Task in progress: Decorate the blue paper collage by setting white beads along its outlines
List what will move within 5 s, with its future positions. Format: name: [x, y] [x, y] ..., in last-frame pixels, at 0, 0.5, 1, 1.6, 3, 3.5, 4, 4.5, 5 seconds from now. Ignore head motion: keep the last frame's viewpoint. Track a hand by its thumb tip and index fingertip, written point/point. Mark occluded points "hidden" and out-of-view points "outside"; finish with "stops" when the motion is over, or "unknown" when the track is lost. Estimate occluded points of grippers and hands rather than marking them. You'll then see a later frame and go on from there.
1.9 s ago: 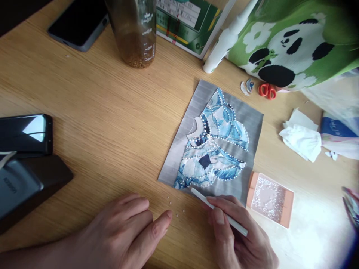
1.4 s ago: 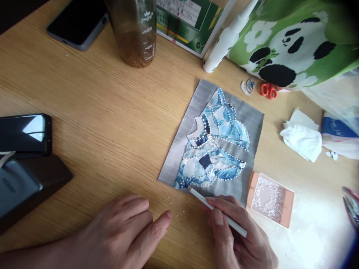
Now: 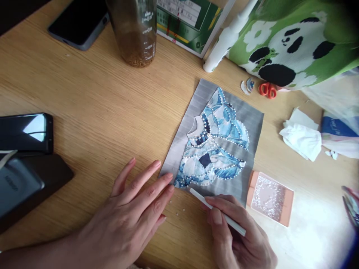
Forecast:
white bead-picker pencil: [217, 211] [216, 209] [216, 211] [226, 215] outside [317, 227] [306, 221] [296, 214] [346, 255]
left hand: [169, 214]/[177, 190] [165, 213]/[176, 192] [161, 209]/[175, 189] [164, 205]/[174, 188] [155, 194]/[167, 194] [165, 199]/[174, 197] [165, 199]/[175, 197] [160, 196]/[171, 197] [158, 194]/[170, 195]
right hand: [214, 208]/[209, 202] [214, 208]/[209, 202] [215, 209]/[208, 203] [220, 213]/[219, 206] outside/[347, 252] [325, 227]/[292, 213] [306, 217]/[283, 210] [299, 213]/[278, 206] outside/[317, 230]

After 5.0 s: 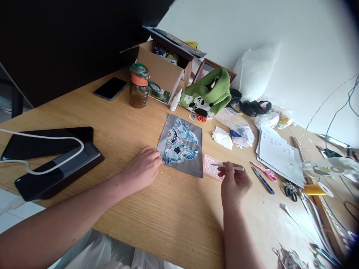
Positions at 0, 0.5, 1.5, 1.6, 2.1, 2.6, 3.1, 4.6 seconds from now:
white bead-picker pencil: [228, 167] [186, 159] [180, 161] [179, 161] [186, 160] [231, 164] [224, 168] [222, 167]
right hand: [227, 162]/[223, 165] [185, 154]/[183, 161] [178, 157]/[177, 162] [178, 157]/[177, 162] [186, 156]/[183, 160] [230, 159]/[226, 165] [223, 163]/[219, 169] [221, 163]/[217, 168]

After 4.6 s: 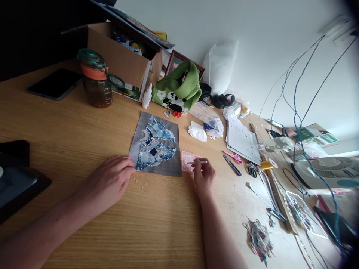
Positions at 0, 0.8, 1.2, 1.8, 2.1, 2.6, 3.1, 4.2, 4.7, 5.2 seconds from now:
right hand: [196, 159]/[193, 164] [196, 159]/[193, 163] [196, 159]/[193, 163] [196, 159]/[193, 164] [195, 159]/[193, 164] [196, 159]/[194, 164] [195, 160]/[193, 164] [201, 159]/[198, 164] [209, 161]/[209, 167] [198, 158]/[198, 165]

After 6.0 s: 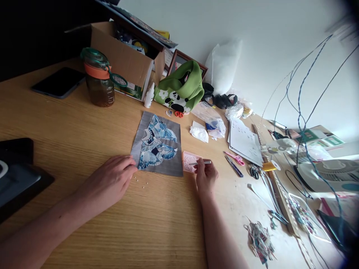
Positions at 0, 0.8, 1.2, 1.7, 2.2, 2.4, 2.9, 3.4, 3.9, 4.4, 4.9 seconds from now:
white bead-picker pencil: [200, 163] [199, 162] [201, 164] [193, 167] [159, 165] [158, 165] [157, 165] [156, 166] [158, 166] [165, 167] [167, 169]
right hand: [201, 158]/[197, 164] [198, 158]/[195, 163] [202, 158]/[198, 163] [191, 162]/[187, 169] [157, 161]/[156, 168] [157, 161]/[156, 167] [155, 162]/[154, 166] [154, 162]/[154, 167] [156, 161]/[155, 167] [163, 163]/[161, 167] [166, 165]/[162, 169]

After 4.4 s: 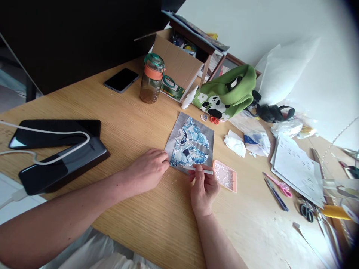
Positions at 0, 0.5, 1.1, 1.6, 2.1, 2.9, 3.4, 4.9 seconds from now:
white bead-picker pencil: [199, 170] [200, 172] [197, 175] [189, 187] [189, 186] [188, 182] [191, 171] [190, 169]
left hand: [162, 167]/[168, 169] [164, 166]/[170, 168] [170, 157]/[181, 152] [171, 160]/[180, 159] [171, 162]/[181, 160] [171, 163]/[182, 160] [186, 201]/[192, 175] [166, 199]/[178, 204]
right hand: [199, 165]/[193, 169] [201, 168]/[194, 172] [196, 173]/[191, 175] [185, 185]/[184, 189] [185, 185]/[185, 191] [185, 181]/[184, 184] [187, 172]/[184, 167] [190, 170]/[185, 166]

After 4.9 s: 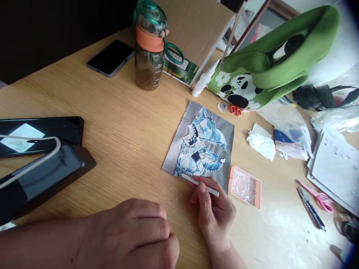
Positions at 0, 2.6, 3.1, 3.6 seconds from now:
white bead-picker pencil: [200, 185] [199, 184] [207, 189] [208, 189]
right hand: [199, 186]/[193, 179] [197, 185]/[192, 179] [207, 188]/[200, 185] [208, 187]/[202, 185]

